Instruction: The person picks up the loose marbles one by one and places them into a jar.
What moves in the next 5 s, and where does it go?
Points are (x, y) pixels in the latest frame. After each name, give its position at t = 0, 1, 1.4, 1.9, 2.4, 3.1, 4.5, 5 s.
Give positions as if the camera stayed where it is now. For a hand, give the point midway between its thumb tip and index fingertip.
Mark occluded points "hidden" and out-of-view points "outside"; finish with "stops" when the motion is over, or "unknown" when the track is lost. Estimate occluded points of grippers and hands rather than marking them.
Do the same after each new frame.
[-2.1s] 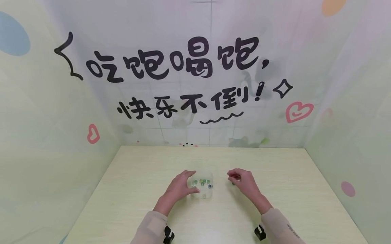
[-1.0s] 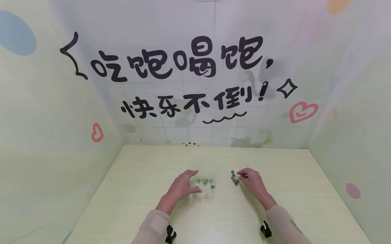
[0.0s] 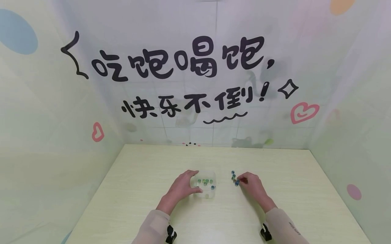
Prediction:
blue glass marble: (238, 182) (238, 182) (239, 181) (240, 180) (239, 180) (236, 178) (218, 176) (214, 178)
right hand: (234, 181) (234, 181) (235, 180) (235, 180) (234, 180) (229, 178) (212, 176) (209, 177)

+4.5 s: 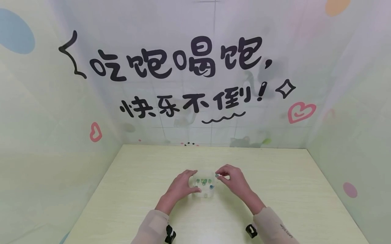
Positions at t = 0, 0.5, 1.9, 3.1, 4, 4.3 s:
blue glass marble: (217, 176) (213, 177) (208, 188) stops
right hand: (211, 176) (208, 177) (207, 178) (218, 177) (225, 179) (227, 180)

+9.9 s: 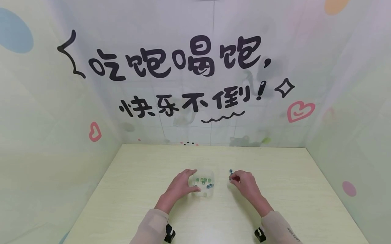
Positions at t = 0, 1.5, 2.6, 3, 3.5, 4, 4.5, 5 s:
blue glass marble: (231, 181) (222, 177) (214, 180) (213, 181) (213, 182) stops
right hand: (224, 180) (215, 177) (208, 181) (207, 181) (206, 182) (206, 182) (208, 181) (215, 180)

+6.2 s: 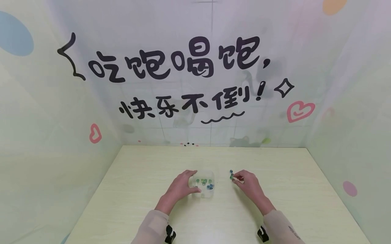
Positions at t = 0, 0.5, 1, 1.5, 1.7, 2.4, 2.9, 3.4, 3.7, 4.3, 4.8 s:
pale green glass marble: (233, 180) (233, 180) (233, 180) (233, 181) (233, 181) (234, 181) (232, 180) (226, 178) (221, 176) (213, 179) (212, 180)
right hand: (228, 180) (227, 180) (228, 182) (228, 184) (228, 184) (229, 181) (226, 180) (220, 178) (215, 177) (207, 179) (206, 180)

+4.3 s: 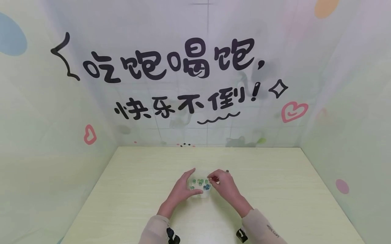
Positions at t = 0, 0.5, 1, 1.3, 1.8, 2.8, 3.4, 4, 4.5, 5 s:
right hand: (203, 179) (203, 180) (206, 180) (210, 178) (217, 176) (223, 178) (222, 179) (221, 182) (219, 179) (216, 175)

